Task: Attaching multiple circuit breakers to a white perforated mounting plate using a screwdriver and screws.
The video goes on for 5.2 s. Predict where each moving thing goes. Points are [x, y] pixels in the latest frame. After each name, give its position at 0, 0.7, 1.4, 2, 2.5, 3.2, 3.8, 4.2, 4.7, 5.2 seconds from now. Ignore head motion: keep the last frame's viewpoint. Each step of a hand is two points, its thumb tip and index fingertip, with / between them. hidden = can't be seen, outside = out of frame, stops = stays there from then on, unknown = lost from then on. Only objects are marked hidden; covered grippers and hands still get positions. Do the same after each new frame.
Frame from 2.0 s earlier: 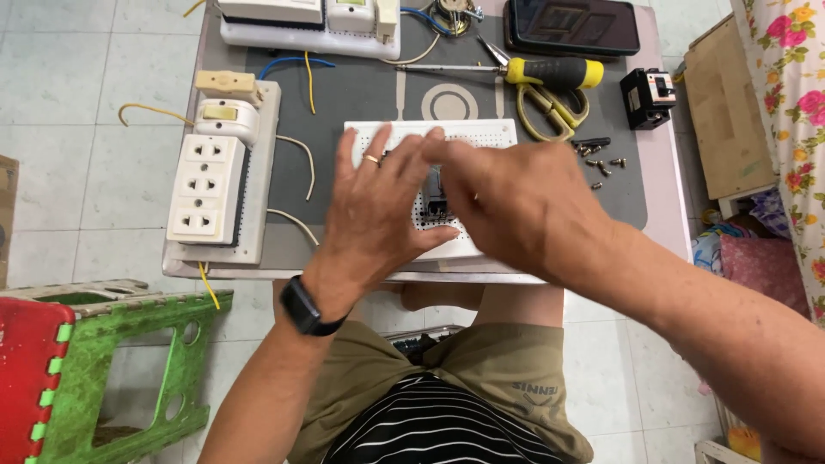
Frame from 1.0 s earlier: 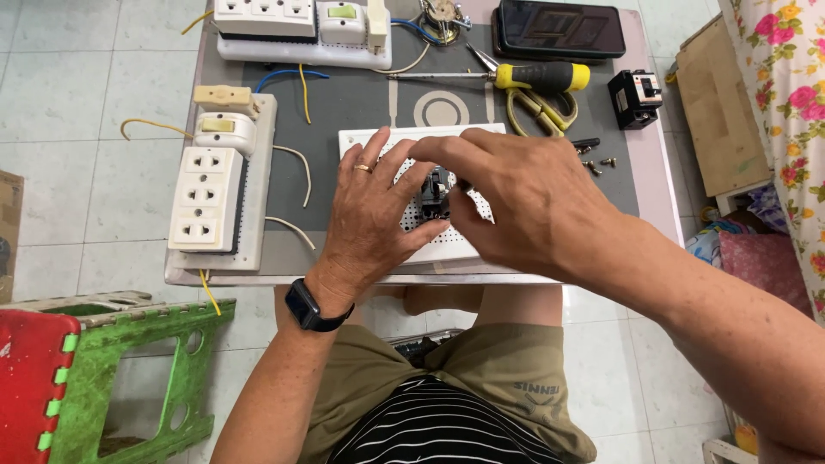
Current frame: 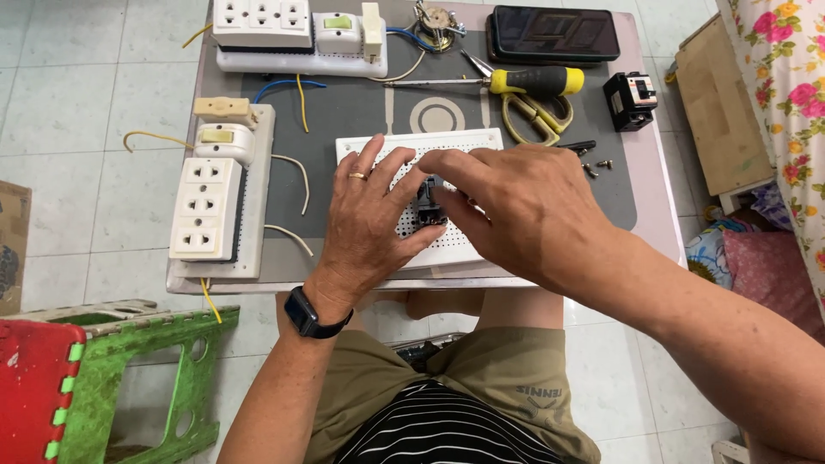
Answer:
black circuit breaker: [431, 204] [434, 192] [438, 186] [435, 187] [436, 190] stops
slim black screwdriver with blue cap: hidden [477, 161] hidden hidden hidden hidden hidden hidden hidden [443, 157]
left hand: [443, 222]/[426, 165] [445, 222]/[427, 164] [449, 218]/[417, 144] [447, 215]/[417, 144] [450, 214]/[421, 155] stops
right hand: [443, 184]/[431, 171] [483, 155]/[465, 116] [446, 129]/[443, 107] [429, 118]/[403, 107] [437, 119]/[417, 107] [441, 115]/[431, 101] [437, 96]/[446, 102] [409, 107]/[438, 107] [427, 100]/[437, 94] [442, 93]/[441, 92]

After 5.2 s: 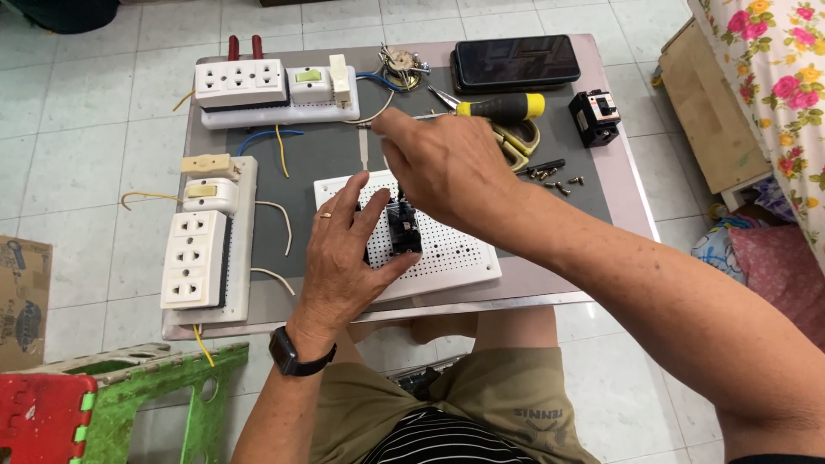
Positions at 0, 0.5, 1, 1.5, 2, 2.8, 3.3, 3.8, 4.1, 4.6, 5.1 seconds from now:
black circuit breaker: [404, 228] [402, 227] [405, 242] [406, 239] [403, 239] [402, 236] [400, 247] [404, 240] [403, 240] [402, 230] [393, 202]
slim black screwdriver with blue cap: [401, 193] hidden hidden hidden hidden hidden hidden hidden hidden [412, 188] [524, 190]
left hand: [420, 249]/[386, 193] [417, 251]/[387, 201] [426, 252]/[398, 221] [424, 254]/[398, 214] [419, 253]/[393, 214] [419, 257]/[395, 214] [422, 253]/[398, 217] [422, 255]/[398, 212] [420, 256]/[398, 212] [409, 261]/[402, 201] [398, 238]/[378, 175]
right hand: [392, 136]/[393, 134] [392, 143]/[374, 131] [385, 174]/[361, 139] [392, 165]/[374, 142] [385, 165]/[364, 144] [387, 158]/[361, 139] [364, 167]/[364, 150] [395, 164]/[364, 132] [395, 171]/[363, 126] [414, 162]/[392, 129] [534, 178]/[534, 147]

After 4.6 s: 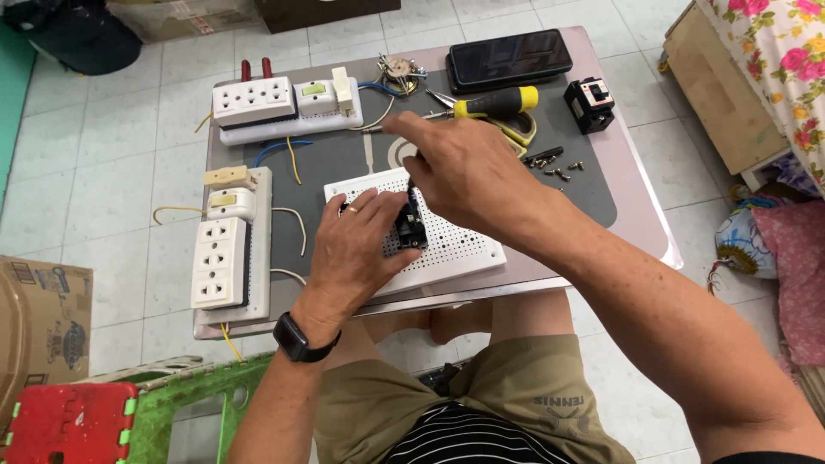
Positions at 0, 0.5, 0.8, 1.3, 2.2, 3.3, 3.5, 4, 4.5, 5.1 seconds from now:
black circuit breaker: [410, 224] [397, 197] [466, 152] [575, 108] [580, 104] stops
slim black screwdriver with blue cap: [414, 180] [519, 175] [622, 210] [629, 214] [628, 206] [341, 180] [347, 172] hidden hidden [354, 166]
left hand: [419, 255]/[408, 197] [405, 230]/[383, 173] [470, 188]/[456, 123] [580, 130]/[588, 86] [588, 122]/[604, 42] [393, 249]/[340, 200] [396, 245]/[343, 194] [391, 246]/[342, 198] [393, 253]/[340, 199] [403, 268]/[349, 206]
right hand: [414, 157]/[391, 128] [527, 163]/[525, 133] [659, 191]/[653, 178] [655, 201]/[649, 187] [658, 191]/[653, 175] [355, 125]/[332, 125] [354, 124]/[333, 126] [320, 158]/[333, 142] [334, 157]/[351, 148] [365, 158]/[359, 145]

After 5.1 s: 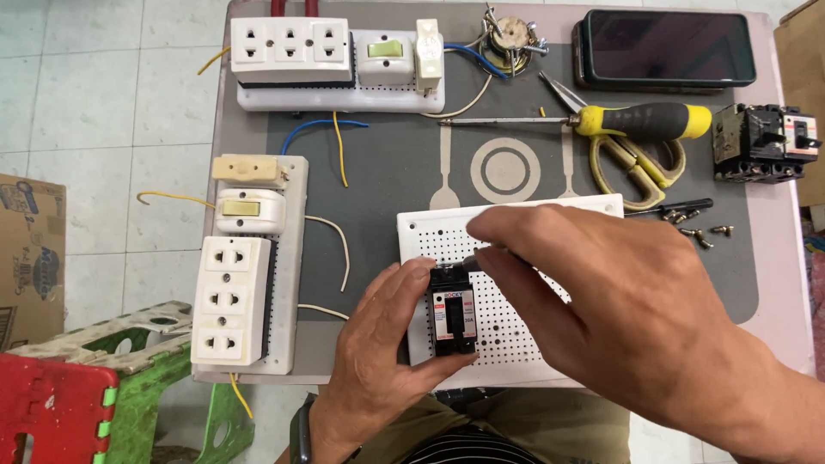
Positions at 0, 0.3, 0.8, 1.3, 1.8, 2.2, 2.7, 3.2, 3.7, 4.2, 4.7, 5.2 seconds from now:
black circuit breaker with white label: [452, 312] [452, 309] [403, 337] [439, 322] [436, 330] hidden hidden hidden hidden outside [445, 310] [447, 311]
slim black screwdriver with blue cap: [469, 263] [463, 279] [454, 301] hidden hidden hidden hidden hidden hidden hidden hidden hidden
white perforated mounting plate: [513, 295] [511, 293] [520, 289] [517, 288] [518, 295] [518, 289] [507, 279] stops
left hand: [474, 354]/[421, 274] [475, 349]/[422, 270] [449, 317]/[432, 293] [465, 346]/[429, 283] [473, 353]/[432, 284] [457, 335]/[414, 313] [437, 328]/[397, 307] [720, 188]/[767, 116] [635, 171]/[634, 167] [643, 397]/[714, 271] [477, 379]/[429, 281] [472, 368]/[432, 281]
right hand: [489, 250]/[485, 229] [470, 266]/[469, 253] [417, 285]/[379, 281] [400, 264]/[348, 274] [400, 255]/[348, 247] [382, 235]/[422, 256] [439, 263]/[413, 270] [406, 278]/[379, 260] [411, 259]/[387, 216] [409, 216]/[401, 208] [431, 228]/[438, 231] [444, 249]/[422, 238]

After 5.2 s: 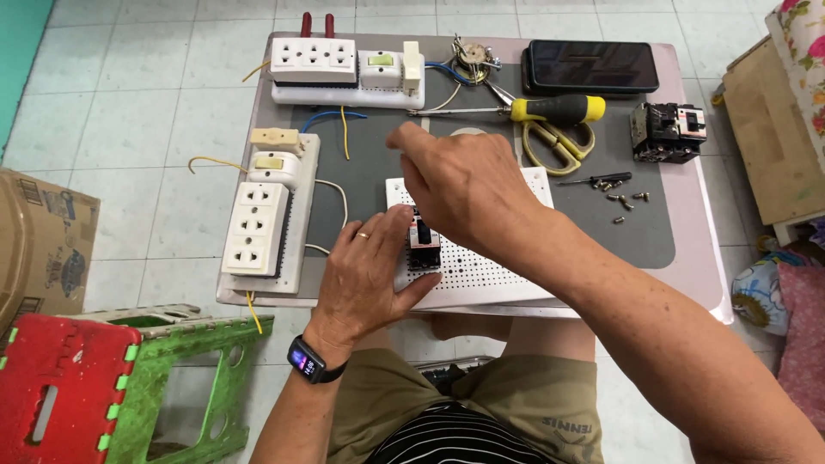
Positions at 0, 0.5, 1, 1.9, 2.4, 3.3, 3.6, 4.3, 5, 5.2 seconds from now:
slim black screwdriver with blue cap: hidden hidden [425, 168] hidden hidden [429, 173] [430, 173] [454, 210] [460, 253] [462, 256]
left hand: [442, 281]/[412, 211] [433, 277]/[411, 205] [434, 280]/[412, 204] [435, 276]/[422, 213] [432, 280]/[410, 205] [430, 279]/[411, 206] [427, 275]/[412, 207] stops
right hand: [413, 155]/[400, 153] [417, 162]/[395, 147] [404, 158]/[402, 134] [407, 193]/[391, 134] [402, 160]/[397, 141] [399, 178]/[400, 135] [401, 174]/[408, 126] [462, 192]/[432, 158] [446, 245]/[435, 225] [433, 245]/[435, 231]

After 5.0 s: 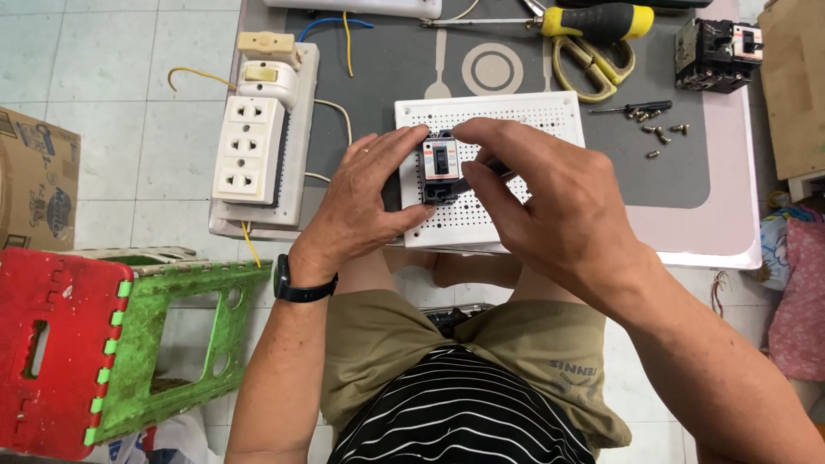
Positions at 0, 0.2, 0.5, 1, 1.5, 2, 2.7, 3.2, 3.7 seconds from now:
black circuit breaker with white label: [441, 166] [440, 167] [435, 175] [450, 132] [444, 138] [443, 141] [440, 144] [438, 154] [416, 153]
left hand: [434, 211]/[427, 128] [434, 210]/[427, 128] [436, 209]/[427, 130] [484, 187]/[492, 127] [473, 185]/[469, 115] [415, 206]/[423, 150] [441, 192]/[434, 164] [436, 181]/[433, 168] [411, 190]/[415, 164]
right hand: [470, 161]/[460, 135] [454, 161]/[458, 143] [444, 148]/[416, 134] [376, 122]/[389, 95] [463, 150]/[450, 130] [436, 157]/[422, 139] [445, 191]/[438, 182] [444, 188]/[414, 166] [455, 192]/[435, 181]

